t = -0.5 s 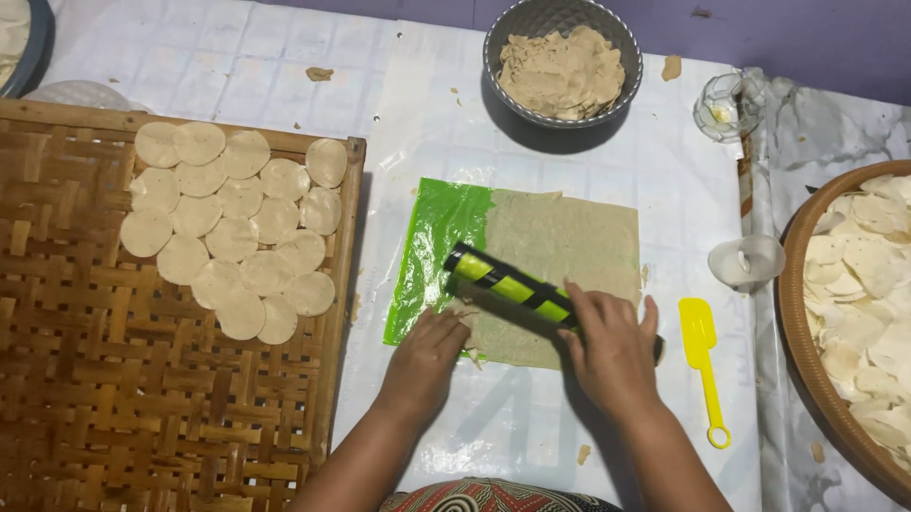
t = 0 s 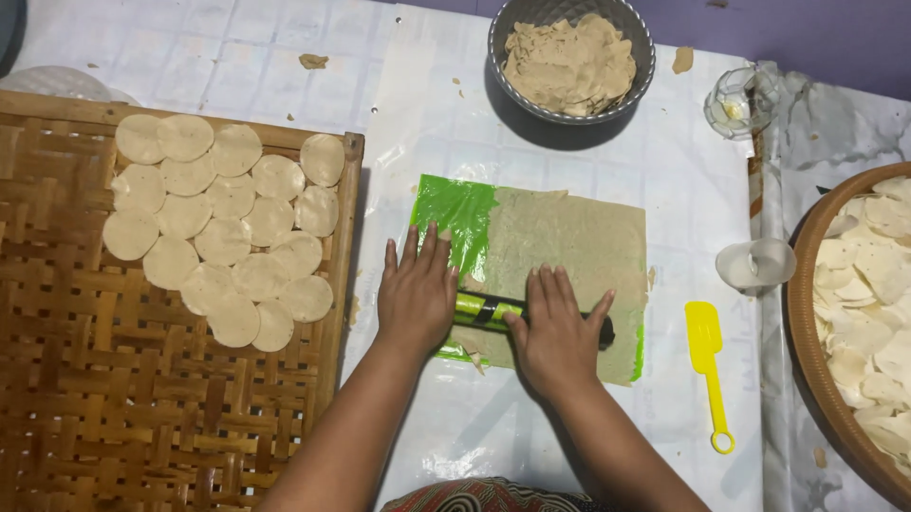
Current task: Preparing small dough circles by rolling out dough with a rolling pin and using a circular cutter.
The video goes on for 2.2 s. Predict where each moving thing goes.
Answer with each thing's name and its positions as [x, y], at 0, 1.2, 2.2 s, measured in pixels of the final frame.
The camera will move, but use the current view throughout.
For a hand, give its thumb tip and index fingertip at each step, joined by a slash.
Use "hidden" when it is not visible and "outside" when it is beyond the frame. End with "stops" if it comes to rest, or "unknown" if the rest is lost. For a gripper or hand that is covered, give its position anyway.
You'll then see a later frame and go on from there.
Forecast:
green and black striped rolling pin: [510, 316] [522, 220] [528, 188]
left hand: [458, 267]/[445, 241] [466, 140]/[450, 117] [488, 122]/[468, 106]
right hand: [505, 308]/[530, 276] [548, 165]/[553, 167] [563, 129]/[578, 143]

